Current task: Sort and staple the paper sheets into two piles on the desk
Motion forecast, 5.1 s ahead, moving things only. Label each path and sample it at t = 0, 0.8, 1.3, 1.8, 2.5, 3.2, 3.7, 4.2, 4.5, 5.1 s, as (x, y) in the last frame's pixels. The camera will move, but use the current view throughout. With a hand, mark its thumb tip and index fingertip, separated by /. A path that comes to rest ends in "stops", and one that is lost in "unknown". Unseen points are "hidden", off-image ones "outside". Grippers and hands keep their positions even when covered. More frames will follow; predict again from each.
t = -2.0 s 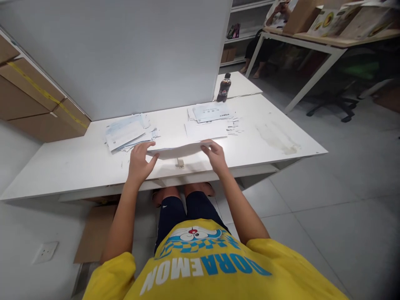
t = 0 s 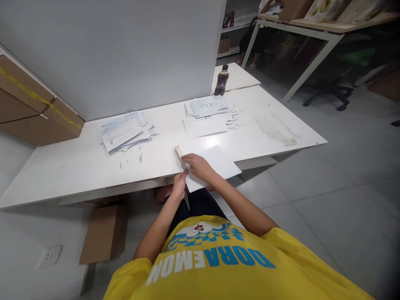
blank white paper set: (211, 167) (187, 194) (230, 80) (196, 105) stops
white paper set with printed text: (122, 136) (122, 136) (122, 136) (122, 136) (120, 134) (117, 131) (118, 131) (166, 149) (192, 166) (195, 159)
left hand: (189, 167)/(190, 173) (171, 190)/(176, 190) (162, 154)/(155, 147) (164, 157)/(157, 149) (132, 141)/(119, 135) (117, 130)/(115, 126) (126, 129)/(121, 127) (160, 167)/(163, 158) (184, 186)/(194, 177) (170, 163)/(166, 156)
right hand: (193, 165)/(180, 162) (198, 214)/(179, 195) (237, 98)/(232, 97) (222, 118)/(222, 113) (223, 138)/(220, 139) (223, 139)/(219, 139) (222, 139)/(218, 138) (218, 141)/(213, 141) (210, 178)/(200, 176) (207, 155)/(207, 153)

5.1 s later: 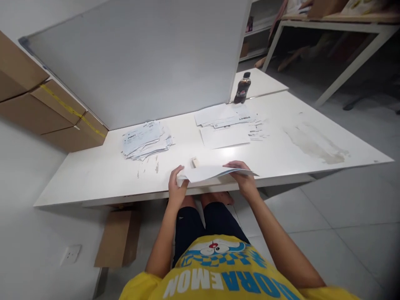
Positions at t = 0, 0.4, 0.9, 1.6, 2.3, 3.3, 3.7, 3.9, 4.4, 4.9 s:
white paper set with printed text: (216, 174) (218, 176) (218, 189) (225, 192) (234, 177) (240, 134) (223, 102) (223, 120) (221, 117) (221, 117)
pale blue PONY paper set: (142, 137) (142, 137) (142, 137) (142, 137) (142, 137) (142, 137) (142, 137) (142, 137) (141, 143) (164, 165)
left hand: (188, 176)/(184, 167) (193, 184)/(192, 181) (192, 207)/(194, 205) (205, 198)/(210, 197) (209, 187)/(209, 192) (160, 155)/(154, 148) (157, 155)/(148, 150) (157, 156)/(149, 151) (154, 158)/(149, 152) (153, 159)/(147, 152)
right hand: (229, 169)/(228, 166) (238, 177)/(241, 167) (241, 193)/(240, 184) (254, 189)/(252, 180) (209, 184)/(197, 175) (265, 145)/(248, 136) (216, 118)/(213, 119) (197, 122)/(199, 127) (159, 144)/(160, 144) (186, 175)/(180, 166)

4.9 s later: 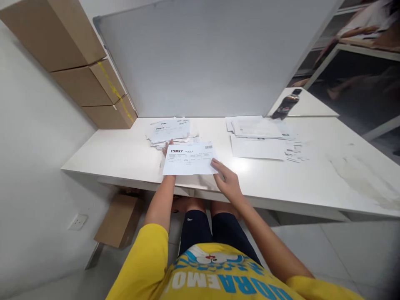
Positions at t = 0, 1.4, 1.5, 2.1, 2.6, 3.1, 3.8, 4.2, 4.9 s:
pale blue PONY paper set: (190, 158) (284, 207) (276, 191) (247, 170) (248, 185) (258, 207) (264, 192) (265, 193) (265, 198)
left hand: (178, 150)/(173, 142) (248, 235)/(248, 201) (250, 214)/(256, 198) (220, 178)/(216, 173) (218, 184)/(217, 183) (227, 205)/(229, 209) (242, 192)/(239, 198) (234, 190)/(230, 195) (236, 195)/(231, 192)
right hand: (215, 173)/(210, 163) (297, 187)/(294, 184) (284, 184)/(285, 181) (276, 188)/(275, 186) (276, 203)/(270, 197) (296, 220)/(282, 203) (252, 178)/(243, 169) (232, 185)/(225, 182) (241, 184)/(227, 176)

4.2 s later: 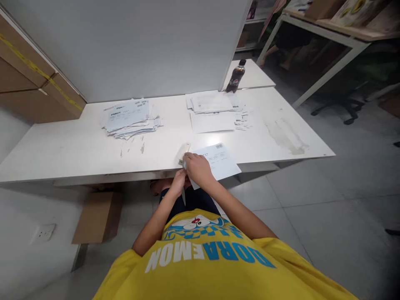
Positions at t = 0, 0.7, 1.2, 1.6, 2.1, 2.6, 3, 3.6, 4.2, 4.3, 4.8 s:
pale blue PONY paper set: (214, 164) (214, 169) (212, 166) (211, 166) (208, 171) (209, 166) (237, 132) (212, 104) stops
left hand: (191, 168)/(190, 172) (192, 172)/(190, 170) (190, 173)/(187, 170) (191, 173)/(188, 172) (190, 179)/(187, 177) (192, 180)/(190, 178) (158, 142)/(152, 133) (157, 142)/(154, 134) (144, 118)/(134, 109) (143, 119)/(136, 115) (144, 121)/(137, 115)
right hand: (189, 164)/(183, 162) (196, 161)/(185, 156) (196, 166)/(184, 156) (193, 170)/(183, 157) (219, 181)/(210, 176) (209, 181)/(209, 189) (236, 148)/(235, 157) (208, 126)/(206, 125) (201, 128)/(197, 130) stops

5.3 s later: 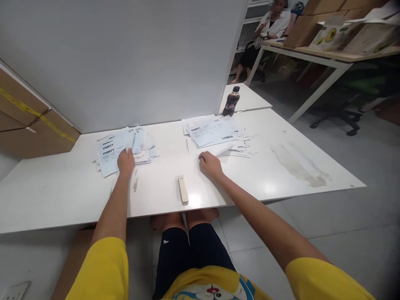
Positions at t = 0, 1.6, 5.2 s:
pale blue PONY paper set: (120, 153) (202, 195) hidden
left hand: (129, 149)/(129, 150) (219, 212)/(224, 204) unknown
right hand: (203, 158)/(198, 159) (222, 178)/(217, 181) unknown

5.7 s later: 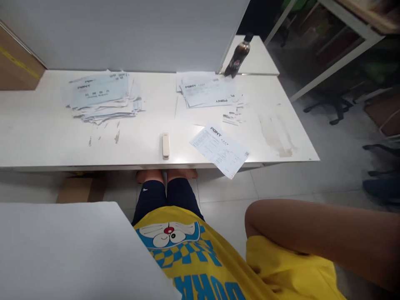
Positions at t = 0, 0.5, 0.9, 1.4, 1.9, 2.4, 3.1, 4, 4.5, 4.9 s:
pale blue PONY paper set: hidden (147, 177) (174, 157) (174, 162) (181, 183) (187, 177) (185, 169) (207, 90) (192, 114) (196, 106)

